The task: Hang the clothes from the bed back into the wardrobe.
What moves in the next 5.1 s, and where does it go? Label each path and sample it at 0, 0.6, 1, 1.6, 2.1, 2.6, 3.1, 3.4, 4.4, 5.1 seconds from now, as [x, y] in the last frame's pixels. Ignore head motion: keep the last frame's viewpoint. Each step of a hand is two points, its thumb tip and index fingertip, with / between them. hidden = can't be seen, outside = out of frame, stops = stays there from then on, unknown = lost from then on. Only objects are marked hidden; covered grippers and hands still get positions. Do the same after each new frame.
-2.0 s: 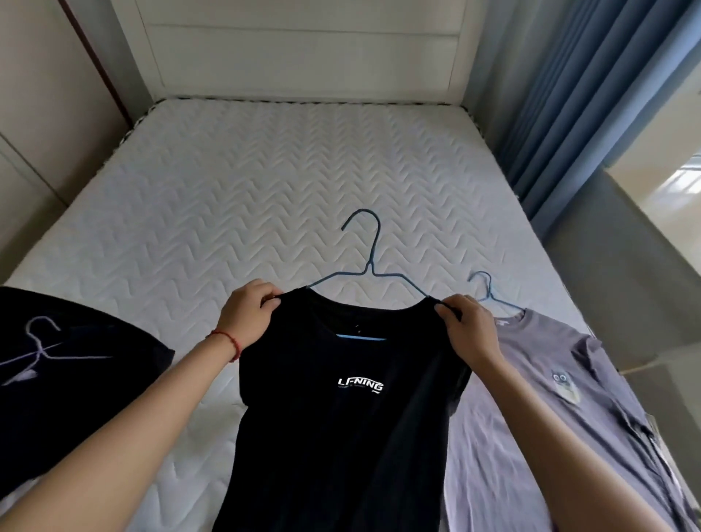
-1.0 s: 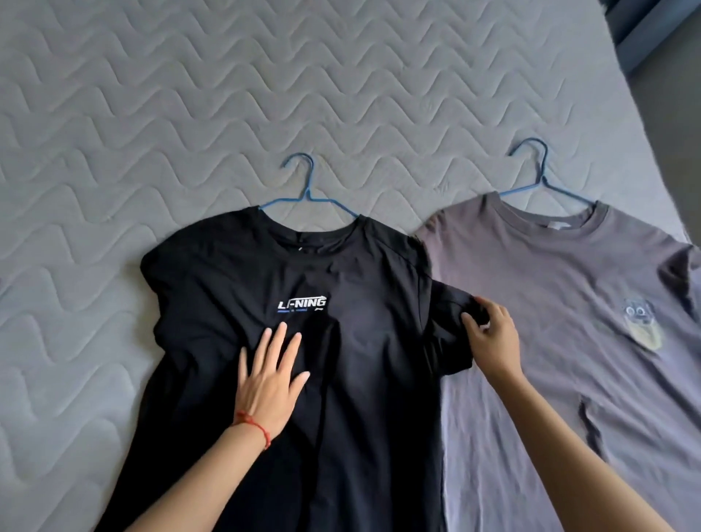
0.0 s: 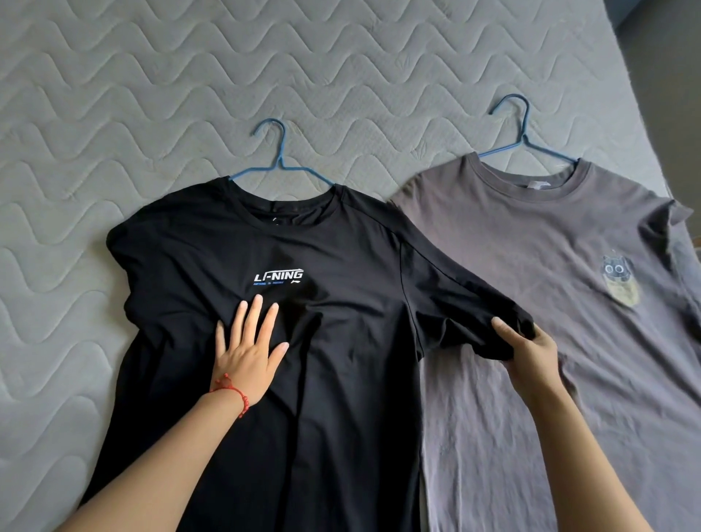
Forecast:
black Li-Ning T-shirt on blue hanger: [283, 378] [298, 379] [332, 375] [352, 386] [356, 391] [364, 382] [364, 368] [358, 363] [340, 351] [307, 335]
left hand: [283, 331]/[267, 311] [265, 343]/[255, 308] [100, 324]/[97, 305] [162, 251]/[165, 251] [69, 279]/[53, 281] [14, 298]/[28, 303] [71, 325]/[66, 313] [18, 354]/[26, 358] [124, 472]/[122, 460] outside
right hand: [490, 318]/[489, 315] [338, 325]/[346, 306] [277, 331]/[287, 301] [280, 331]/[289, 298] [281, 332]/[291, 298] [279, 331]/[290, 298] [277, 331]/[288, 298] [277, 331]/[289, 298] [329, 470]/[352, 432] outside

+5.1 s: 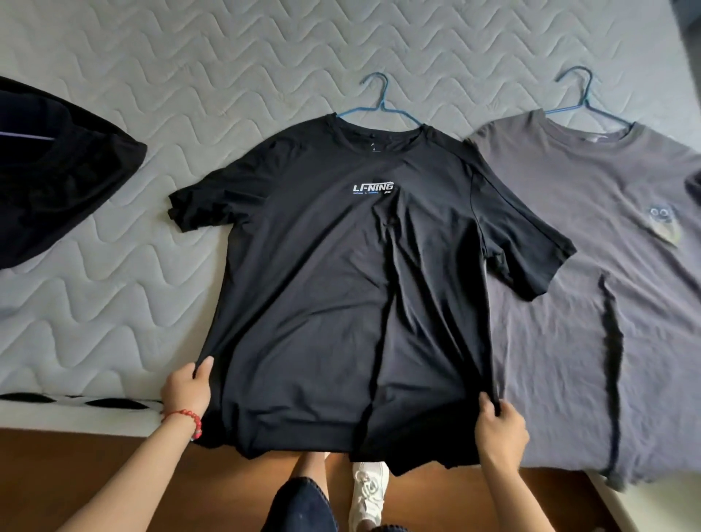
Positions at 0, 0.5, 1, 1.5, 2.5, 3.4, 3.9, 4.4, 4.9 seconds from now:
black Li-Ning T-shirt on blue hanger: [361, 280] [358, 277] [362, 270] [396, 219] stops
navy shorts with white print on purple hanger: [27, 121] [27, 121] [27, 121] [27, 121] [27, 121] [27, 121] outside outside outside
black trousers on purple hanger: [55, 192] [55, 192] [55, 192] [55, 192] [55, 192] [55, 192] [55, 192] [55, 192] [72, 258]
left hand: [207, 357]/[202, 387] [209, 391]/[208, 405] [211, 517]/[217, 504] outside outside outside outside outside outside
right hand: [487, 392]/[481, 417] [493, 431]/[488, 447] [482, 486]/[472, 473] outside outside [58, 135]/[76, 115] [6, 99]/[16, 79] outside outside

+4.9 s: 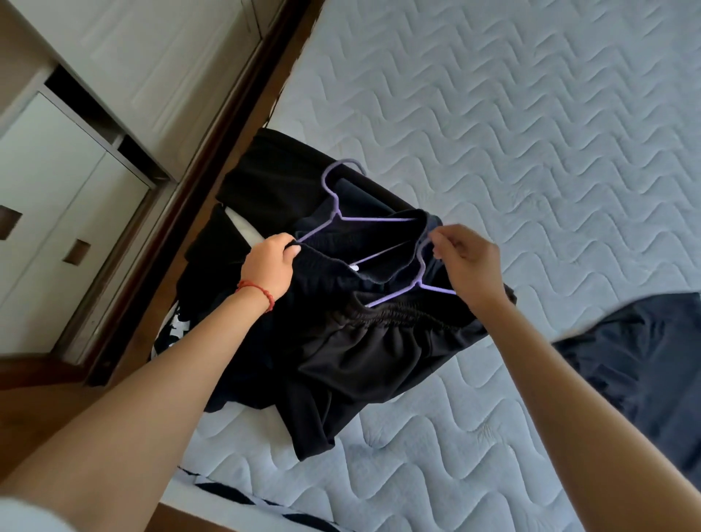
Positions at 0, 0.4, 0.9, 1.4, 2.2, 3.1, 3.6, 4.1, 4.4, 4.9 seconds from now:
navy shorts with white print on purple hanger: [296, 296] [308, 250] [173, 75] hidden hidden outside [594, 394] [537, 364] [537, 364] [530, 362]
black trousers on purple hanger: [367, 356] [374, 359] [343, 327] stops
left hand: [294, 241]/[291, 241] [265, 141]/[268, 136] unknown
right hand: [434, 237]/[426, 238] [455, 262]/[445, 267] outside unknown

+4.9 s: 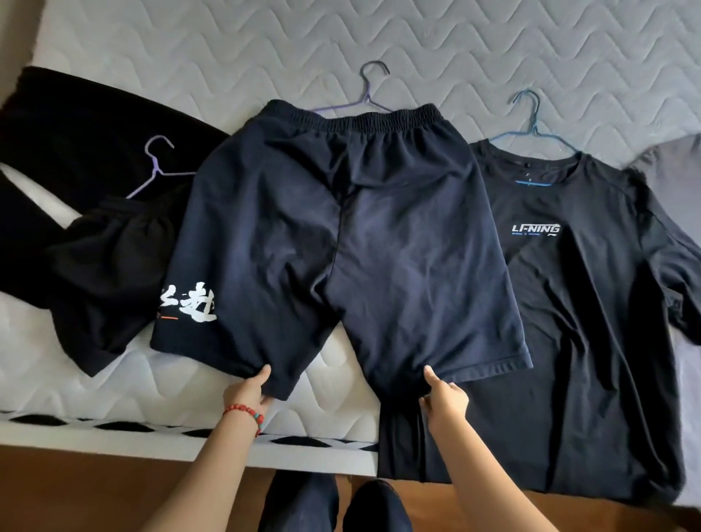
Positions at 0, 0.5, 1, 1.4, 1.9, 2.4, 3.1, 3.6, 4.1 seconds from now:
navy shorts with white print on purple hanger: [342, 247] [354, 250] [439, 268] stops
black trousers on purple hanger: [109, 252] [109, 252] [109, 252] [122, 260] [125, 266] outside hidden hidden hidden
left hand: [273, 363]/[267, 369] [273, 392]/[276, 398] [62, 297]/[72, 292] [61, 217]/[66, 211] [45, 216]/[50, 214] outside unknown
right hand: [421, 369]/[440, 389] [403, 403]/[397, 413] [246, 293]/[234, 295] [162, 179]/[167, 176] [162, 176]/[172, 155] outside unknown

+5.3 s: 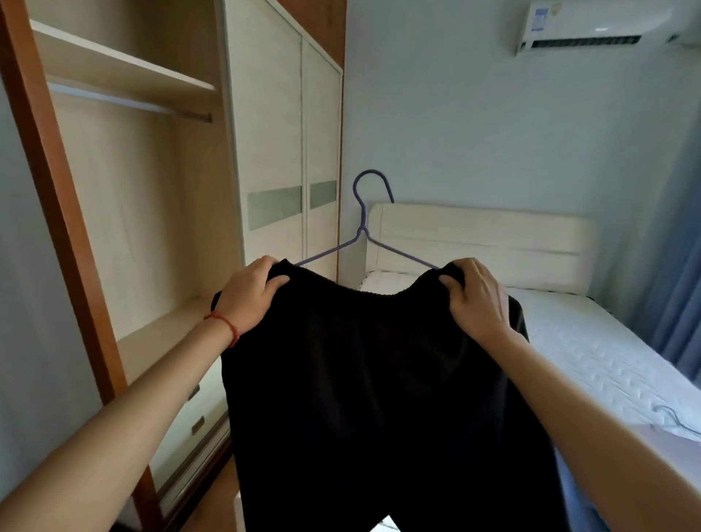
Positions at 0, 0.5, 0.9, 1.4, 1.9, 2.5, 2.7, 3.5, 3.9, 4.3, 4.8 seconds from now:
black trousers on purple hanger: [378, 439] [354, 418] [376, 392] [381, 407] [381, 434] [378, 431] [379, 426] [372, 432] stops
left hand: [285, 270]/[280, 263] [311, 299]/[307, 298] [344, 280]/[342, 277] [357, 316]/[356, 314] [357, 377]/[353, 373] [401, 456]/[398, 461] [401, 456]/[394, 456] [401, 489]/[398, 494] [392, 480]/[390, 489] [408, 511]/[407, 517] [403, 511]/[392, 517]
right hand: [446, 272]/[451, 267] [405, 309]/[408, 307] [422, 289]/[425, 287] [421, 325]/[423, 323] [419, 383]/[425, 377] [439, 462]/[443, 471] [452, 463]/[450, 465] [434, 494]/[438, 502] [476, 495]/[470, 503] [466, 525]/[467, 524] [455, 520]/outside

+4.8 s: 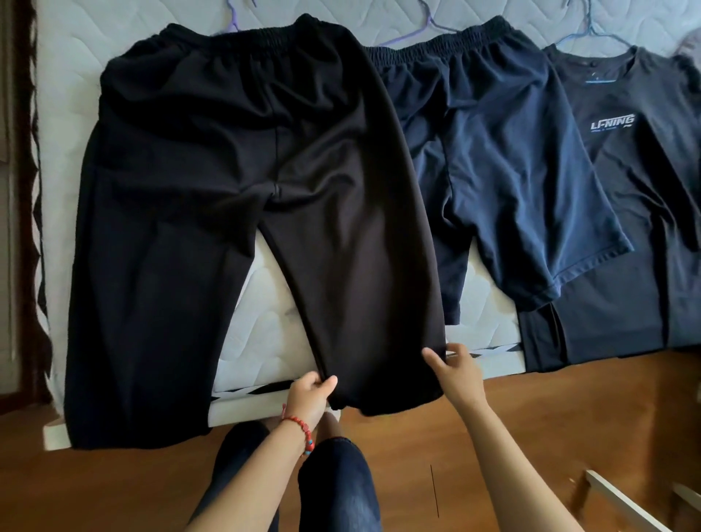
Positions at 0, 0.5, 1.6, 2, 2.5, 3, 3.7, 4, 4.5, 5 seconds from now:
navy shorts with white print on purple hanger: [476, 159] [476, 159] [476, 159] [476, 159] [476, 159] [476, 159] [476, 159] [470, 150] [473, 144] [524, 115]
black trousers on purple hanger: [257, 208] [257, 210] [273, 209] [271, 219] [268, 224] [268, 224] [269, 221] [272, 228] [266, 214] [245, 191]
left hand: [342, 375]/[327, 391] [313, 369]/[313, 393] [81, 395]/[71, 392] [71, 410]/[76, 425] [101, 342]/[110, 335] [226, 136]/[228, 138] [214, 18]/[216, 23] [229, 32]/[219, 44] outside outside
right hand: [424, 350]/[438, 349] [456, 384]/[457, 382] [177, 394]/[196, 385] [224, 400]/[216, 417] [303, 336]/[295, 341] [440, 147]/[433, 149] [389, 34]/[387, 45] [371, 40]/[384, 55] [401, 12]/[399, 20] outside

